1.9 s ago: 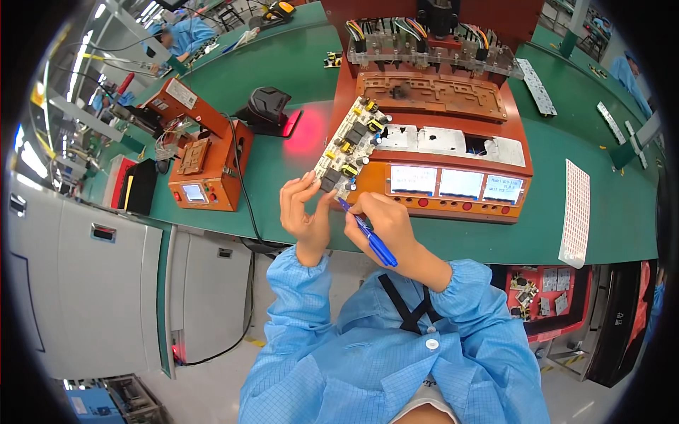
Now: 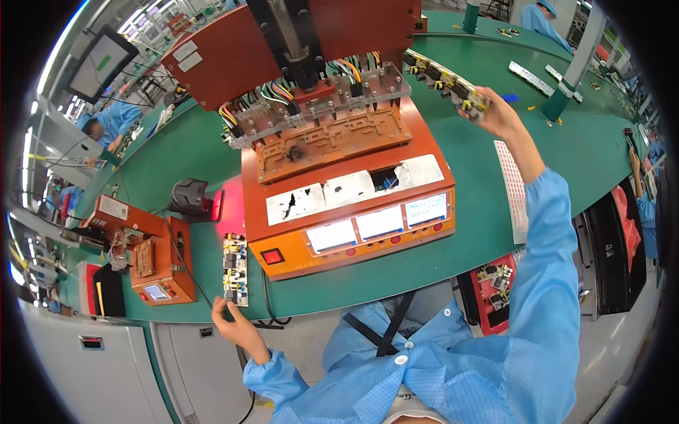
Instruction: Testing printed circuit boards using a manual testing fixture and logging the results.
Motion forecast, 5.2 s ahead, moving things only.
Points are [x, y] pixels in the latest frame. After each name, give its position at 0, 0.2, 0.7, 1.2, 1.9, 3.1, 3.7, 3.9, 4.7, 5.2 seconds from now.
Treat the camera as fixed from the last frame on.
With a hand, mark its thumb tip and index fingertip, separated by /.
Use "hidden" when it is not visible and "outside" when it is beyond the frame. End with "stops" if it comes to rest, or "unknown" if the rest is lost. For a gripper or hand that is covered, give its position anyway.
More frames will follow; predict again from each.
blue marker pen: [509, 99] [552, 174] [517, 263] [477, 190] [440, 159] outside [442, 163] [485, 152] stops
long circuit board panel: [236, 269] [235, 271] [235, 271] [235, 271] [235, 271] [237, 266] [231, 255] [224, 216] [231, 189] [231, 189]
long circuit board panel: [446, 82] [475, 127] [428, 232] [376, 183] [336, 152] stops
left hand: [230, 302]/[220, 298] [258, 271]/[241, 262] [389, 251]/[418, 227] [338, 214]/[339, 171] [268, 203]/[247, 199] [254, 285]/[226, 283] [244, 275]/[222, 280] [229, 237]/[210, 252] [231, 204]/[217, 222] [228, 204]/[217, 222]
right hand: [479, 88]/[465, 93] [532, 159]/[495, 151] [497, 268]/[452, 241] [450, 176]/[457, 182] [418, 161]/[429, 155] outside [404, 138]/[436, 143] [470, 131]/[483, 141] [474, 138]/[482, 144] [469, 138]/[477, 145]

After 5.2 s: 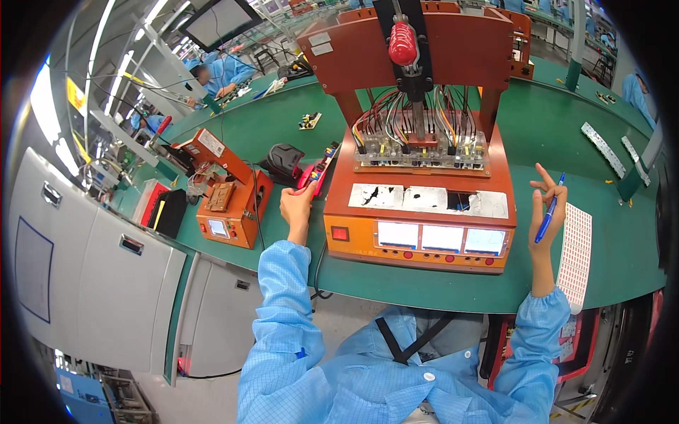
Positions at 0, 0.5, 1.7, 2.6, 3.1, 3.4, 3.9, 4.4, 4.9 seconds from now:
blue marker pen: [550, 210] [556, 217] [533, 203] [534, 203] [530, 202] [543, 213] [547, 206] [541, 204] [532, 196]
long circuit board panel: [320, 169] [351, 119] hidden hidden [321, 124] stops
left hand: [313, 181]/[297, 193] [356, 128]/[349, 136] [302, 182]/[298, 176] [292, 187]/[291, 180] [290, 191]/[288, 185] [303, 190]/[301, 186] [309, 190]/[307, 185] [308, 214]/[307, 207] [429, 313]/[432, 310]
right hand: [540, 189]/[545, 197] [548, 194]/[554, 206] [524, 188]/[530, 193] [524, 188]/[531, 192] [522, 188]/[526, 181] [533, 190]/[537, 189] [536, 187]/[541, 195] [531, 185]/[538, 191] [522, 183]/[529, 186]

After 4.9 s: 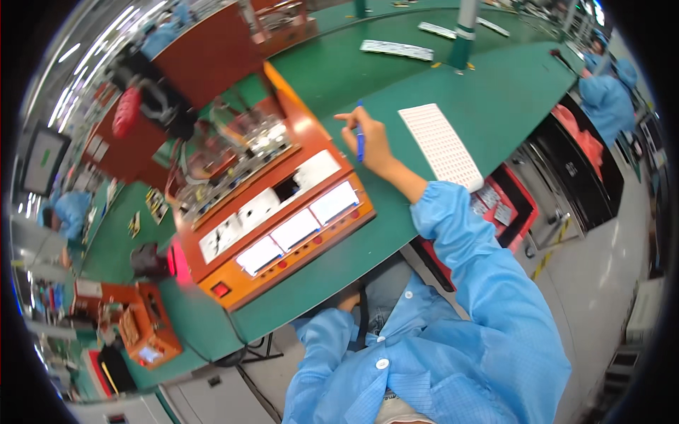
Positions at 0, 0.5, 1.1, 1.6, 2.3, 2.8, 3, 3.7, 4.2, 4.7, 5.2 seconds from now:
blue marker pen: [360, 132] [361, 166] [362, 129] [366, 134] [388, 75] [404, 62] [394, 54] [402, 157] [162, 137] [238, 93] [316, 66]
long circuit board panel: [397, 50] [397, 50] [397, 50] [397, 50] [397, 50] [376, 55] [371, 54] [367, 157] stops
red-handled fixture clamp lever: [126, 111] [126, 111] [126, 111] [126, 111] [126, 111] [126, 111] [126, 111] [141, 107] [150, 104] hidden hidden
left hand: [361, 285]/[361, 281] [381, 227]/[382, 223] [385, 270]/[386, 265] [355, 267]/[355, 261] [325, 314]/[324, 308] [302, 336]/[296, 329] [313, 319]/[308, 311] [263, 303]/[253, 280] [254, 280]/[230, 256] [255, 281]/[231, 260] [223, 273]/[209, 248]
right hand: [343, 129]/[351, 127] [345, 160]/[344, 151] [349, 123]/[358, 123] [352, 125]/[362, 126] [390, 73]/[391, 66] [402, 64]/[405, 53] [388, 61]/[395, 48] [386, 165]/[405, 148] [124, 145]/[124, 101] unknown

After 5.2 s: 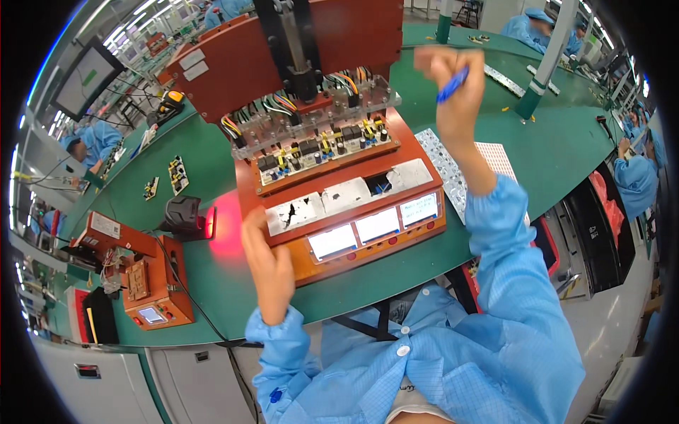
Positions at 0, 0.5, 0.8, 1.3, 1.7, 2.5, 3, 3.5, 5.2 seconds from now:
blue marker pen: [454, 83] [396, 143] [429, 170] [459, 271] [495, 189] [439, 187] [418, 211] [407, 161] hidden
long circuit board panel: [323, 149] [321, 148] [334, 167] [369, 282] stops
long circuit board panel: [446, 173] [446, 173] [446, 173] [446, 173] [456, 167] [374, 199] [348, 205] [326, 160] [322, 160]
left hand: [283, 246]/[275, 217] [267, 195]/[252, 180] [271, 237]/[254, 218] [321, 329]/[310, 318] [315, 298]/[305, 285] [323, 245]/[316, 195] [286, 259]/[256, 233] [267, 215]/[252, 198] [232, 285]/[214, 270]
right hand: [428, 55]/[449, 64] [390, 149]/[398, 137] [413, 177]/[427, 163] [444, 263]/[459, 258] [475, 194]/[488, 189] [418, 182]/[431, 182] [399, 217]/[405, 183] [392, 169]/[405, 156] outside

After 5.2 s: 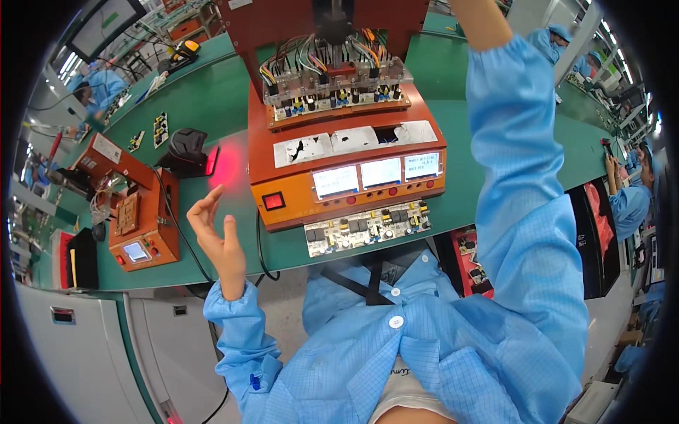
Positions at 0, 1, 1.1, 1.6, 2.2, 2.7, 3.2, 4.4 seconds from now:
blue marker pen: hidden [342, 224] [338, 228] [339, 228] [373, 228] [409, 207] [423, 218] [489, 231]
long circuit board panel: [367, 228] [367, 228] [367, 228] [367, 228] [367, 228] [367, 228] [359, 236] [219, 191]
left hand: [227, 217]/[212, 199] [279, 245]/[274, 235] [277, 244]/[272, 234] [277, 247]/[270, 238] [280, 247]/[273, 237] [293, 245]/[277, 251] [323, 267]/[308, 232] [217, 237]/[203, 242]
right hand: outside [324, 238]/[329, 233] [321, 243]/[327, 235] [324, 246]/[328, 236] [361, 238]/[368, 233] [387, 224]/[398, 214] [406, 231]/[414, 223] [483, 227]/[486, 222]

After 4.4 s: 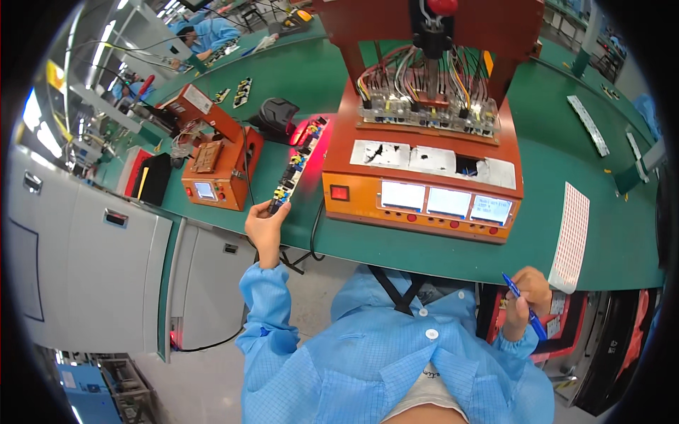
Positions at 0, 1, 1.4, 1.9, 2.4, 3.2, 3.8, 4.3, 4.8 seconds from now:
blue marker pen: [524, 306] [526, 303] [529, 303] [530, 305] [530, 304] [578, 231] [584, 138] [589, 223] [539, 218]
long circuit board panel: [298, 164] [308, 140] [312, 124] [321, 111] [320, 104] [345, 73] [366, 49] [366, 49] hidden
long circuit board panel: [589, 125] [589, 125] [589, 125] [589, 125] [589, 125] [589, 125] [575, 119] [558, 172] [532, 197]
left hand: [285, 203]/[271, 202] [298, 176]/[282, 183] [302, 158]/[291, 167] [312, 135]/[302, 147] [298, 125]/[299, 135] [322, 86]/[330, 87] [265, 229]/[263, 217] [342, 187]/[328, 163] [472, 25]/outside
right hand: [521, 300]/[526, 295] [524, 289]/[527, 292] [525, 292]/[531, 292] [528, 293]/[531, 292] [528, 292]/[531, 292] [573, 221]/[575, 225] [577, 137]/[588, 134] [570, 211]/[574, 213] [525, 200]/[537, 204]

